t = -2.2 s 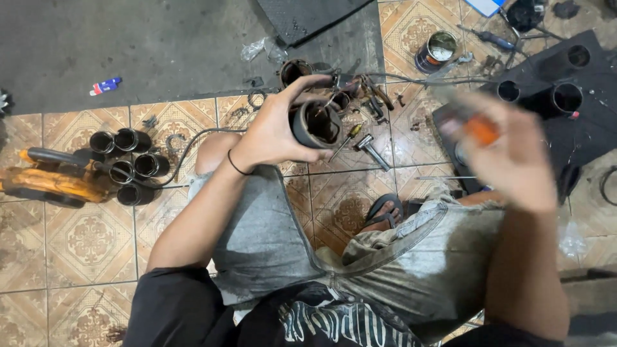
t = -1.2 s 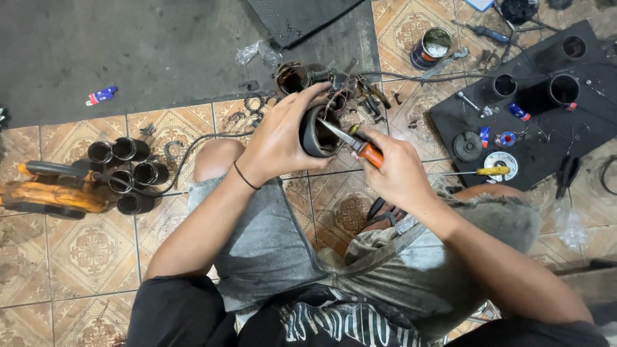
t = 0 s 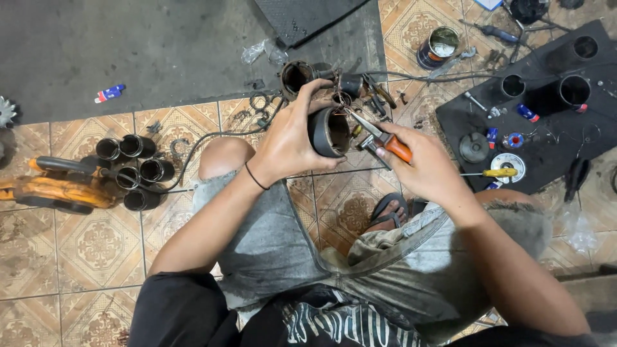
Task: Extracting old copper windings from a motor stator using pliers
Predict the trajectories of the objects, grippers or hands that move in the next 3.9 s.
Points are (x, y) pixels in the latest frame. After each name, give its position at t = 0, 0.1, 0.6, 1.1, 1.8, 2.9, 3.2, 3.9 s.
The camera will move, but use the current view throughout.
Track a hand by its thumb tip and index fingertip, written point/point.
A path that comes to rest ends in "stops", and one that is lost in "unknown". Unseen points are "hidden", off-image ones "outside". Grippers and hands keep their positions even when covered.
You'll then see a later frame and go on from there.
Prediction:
dark cylindrical motor stator: (329, 132) (328, 133) (333, 140) (324, 132) (313, 105) (328, 136) (320, 148) (316, 195)
orange-handled needle-nose pliers: (386, 140) (388, 138) (379, 139) (374, 143) (395, 135) (370, 137) (373, 153) (371, 213)
left hand: (337, 161)/(327, 83) (338, 161)/(328, 84) (343, 170)/(333, 84) (323, 160)/(335, 105) (324, 134)/(316, 78) (343, 162)/(341, 115) (324, 180)/(332, 129) (321, 198)/(330, 164)
right hand: (382, 155)/(382, 129) (383, 153)/(382, 128) (375, 151)/(374, 126) (369, 161)/(374, 149) (395, 155)/(394, 131) (371, 154)/(376, 122) (373, 170)/(378, 152) (369, 223)/(368, 206)

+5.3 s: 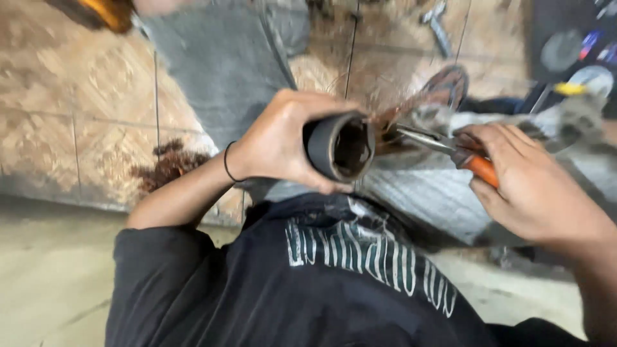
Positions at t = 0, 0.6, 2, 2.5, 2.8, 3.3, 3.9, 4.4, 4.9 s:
dark cylindrical motor stator: (339, 147) (329, 109) (305, 82) (322, 65) (316, 58) outside (364, 5) (405, 55) (396, 54)
orange-handled needle-nose pliers: (460, 153) (431, 113) (415, 107) (418, 105) (384, 120) (382, 85) (533, 67) (505, 77) outside
left hand: (344, 194)/(365, 127) (352, 152)/(347, 67) (358, 135)/(288, 26) (370, 116)/(295, 5) (351, 99)/outside outside (389, 10)/outside (421, 105)/(434, 1) (403, 102)/(422, 10)
right hand: (478, 183)/(471, 148) (436, 142)/(425, 98) (403, 117)/(393, 97) (408, 104)/(416, 114) (384, 128)/(377, 122) (390, 112)/(376, 108) (531, 126)/(489, 75) (526, 119)/(501, 53) (588, 102)/(576, 22)

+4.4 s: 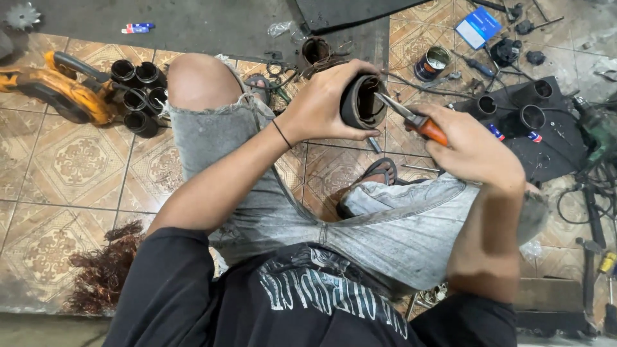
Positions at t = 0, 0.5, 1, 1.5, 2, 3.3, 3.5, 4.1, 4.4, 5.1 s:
dark cylindrical motor stator: (362, 100) (356, 103) (347, 97) (352, 109) (340, 100) (350, 102) (352, 104) (339, 83) (342, 88) (345, 83)
orange-handled needle-nose pliers: (418, 121) (477, 98) (441, 129) (395, 118) (461, 109) (379, 115) (376, 114) (371, 118) (376, 129) (374, 133)
left hand: (374, 132)/(376, 72) (362, 134)/(369, 78) (358, 132)/(361, 78) (357, 143)/(365, 88) (344, 133)/(348, 80) (350, 124)/(348, 63) (348, 130)/(352, 67) (342, 106)/(343, 57) (345, 112)/(353, 60) (372, 115)/(356, 46)
right hand: (435, 144)/(414, 109) (461, 128)/(445, 88) (459, 147)/(433, 119) (407, 143)/(394, 112) (461, 134)/(447, 95) (387, 139)/(388, 99) (374, 134)/(374, 108) (360, 126)/(367, 128) (378, 143)/(384, 119) (384, 149)/(366, 130)

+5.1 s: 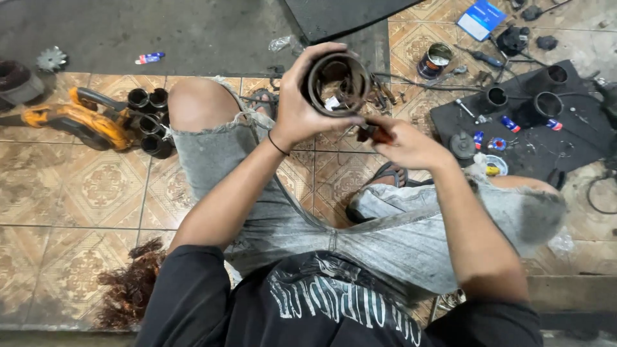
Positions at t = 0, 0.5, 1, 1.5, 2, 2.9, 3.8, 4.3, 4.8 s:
dark cylindrical motor stator: (334, 85) (352, 107) (356, 99) (353, 102) (360, 112) (319, 62) (339, 83) (347, 118) (286, 64)
orange-handled needle-nose pliers: (372, 131) hidden hidden hidden hidden (345, 137) (401, 108) (511, 69) (489, 123)
left hand: (363, 114)/(340, 47) (380, 143)/(351, 72) (384, 139)/(364, 97) (381, 142)/(355, 112) (384, 153)/(357, 126) (293, 38)/(314, 39) (368, 108)/(333, 43) (344, 142)/(358, 69) (310, 93)/(285, 34)
right hand: (383, 147)/(364, 129) (385, 153)/(383, 120) (408, 155)/(401, 141) (407, 150)/(395, 137) (410, 153)/(399, 133) (340, 146)/(340, 136) (397, 125)/(395, 92) (475, 80)/(478, 57) (476, 136)/(476, 140)

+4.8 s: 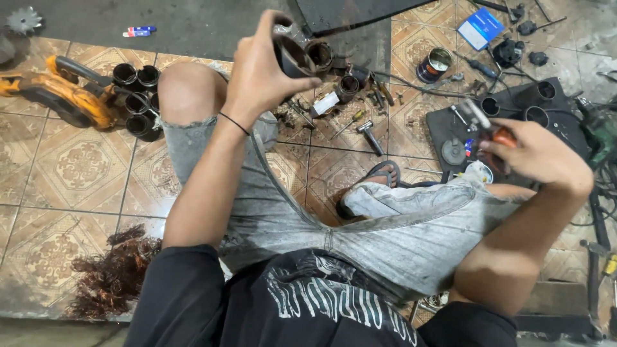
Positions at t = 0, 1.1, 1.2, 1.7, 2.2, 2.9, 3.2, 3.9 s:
dark cylindrical motor stator: (293, 58) (336, 99) (334, 101) (325, 91) (326, 104) (323, 73) (317, 77) (297, 66)
orange-handled needle-nose pliers: (493, 133) (403, 132) (398, 124) (401, 151) (382, 160) (341, 134) (328, 137) (330, 149)
left hand: (317, 90)/(295, 25) (336, 135)/(347, 59) (331, 136)/(349, 64) (332, 119)/(335, 69) (334, 134)/(344, 86) (319, 51)/(311, 54) (306, 49)/(314, 55) (283, 35)/(287, 36)
right hand: (479, 145)/(478, 149) (402, 146)/(395, 140) (398, 144)/(394, 127) (409, 162)/(392, 137) (390, 175)/(381, 166) (341, 141)/(333, 135) (335, 128)/(332, 117) (326, 145)/(325, 152)

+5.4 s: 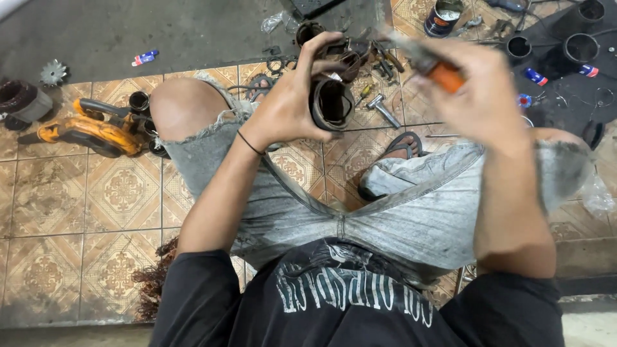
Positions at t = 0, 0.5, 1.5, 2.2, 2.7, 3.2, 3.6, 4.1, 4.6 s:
dark cylindrical motor stator: (331, 103) (318, 77) (338, 78) (313, 60) (289, 42) (304, 48) (309, 56) (294, 51) (328, 81)
orange-handled needle-nose pliers: (431, 66) (421, 109) (368, 102) (371, 112) (337, 110) (339, 111) (335, 117) (412, 100) (401, 85)
left hand: (335, 132)/(333, 33) (330, 116)/(324, 23) (339, 105)/(338, 25) (343, 94)/(327, 30) (247, 21)/(286, 14) (266, 32)/(294, 26) (271, 36)/(306, 34) (254, 28)/(297, 12) (346, 110)/(328, 27)
right hand: (414, 92)/(404, 56) (433, 127)/(409, 104) (375, 119)/(366, 89) (383, 125)/(371, 87) (341, 120)/(338, 113) (341, 114)/(333, 104) (329, 119)/(323, 119) (406, 123)/(393, 117) (400, 108)/(388, 75)

